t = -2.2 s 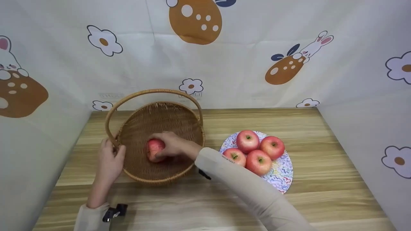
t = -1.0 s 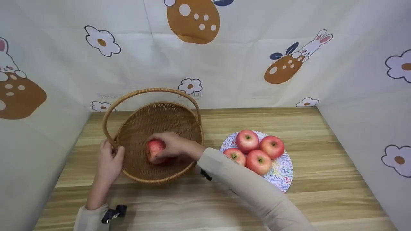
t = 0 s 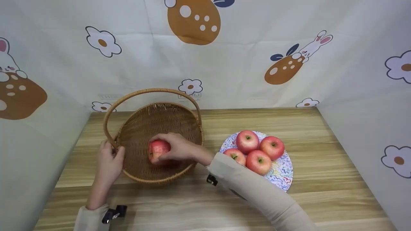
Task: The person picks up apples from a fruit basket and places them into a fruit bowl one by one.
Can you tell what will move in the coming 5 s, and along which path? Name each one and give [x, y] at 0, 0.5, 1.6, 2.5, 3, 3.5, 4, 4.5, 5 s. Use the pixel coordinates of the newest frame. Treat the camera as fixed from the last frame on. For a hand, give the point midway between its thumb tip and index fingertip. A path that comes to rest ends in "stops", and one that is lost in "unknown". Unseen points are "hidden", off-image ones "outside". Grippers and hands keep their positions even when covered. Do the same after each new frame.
red apple: [159, 151] [161, 151] [163, 150] [167, 149] [171, 150] [176, 152] [181, 152] [185, 154] [190, 156]
right hand: [152, 153] [153, 152] [156, 151] [161, 151] [165, 152] [169, 152] [175, 154] [179, 155] [184, 157]

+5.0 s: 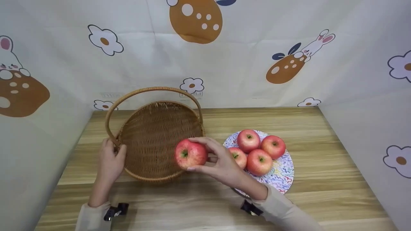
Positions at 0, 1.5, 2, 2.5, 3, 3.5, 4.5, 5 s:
red apple: [191, 154] [204, 158] [211, 157] [216, 157] [222, 157] [229, 156] [245, 156] [253, 158]
right hand: [185, 156] [201, 159] [208, 158] [215, 158] [221, 158] [227, 159] [244, 159] [252, 159]

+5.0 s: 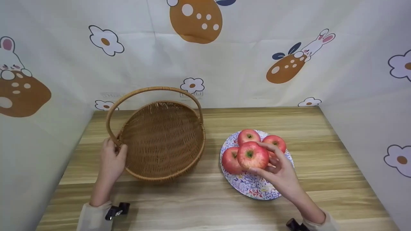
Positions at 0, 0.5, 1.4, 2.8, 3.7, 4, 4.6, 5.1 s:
red apple: [253, 157] [260, 158] [272, 160] [284, 165] [288, 168] [288, 170] [289, 172] [291, 173]
right hand: [253, 159] [260, 160] [271, 162] [284, 166] [289, 169] [290, 170] [289, 172] [293, 173]

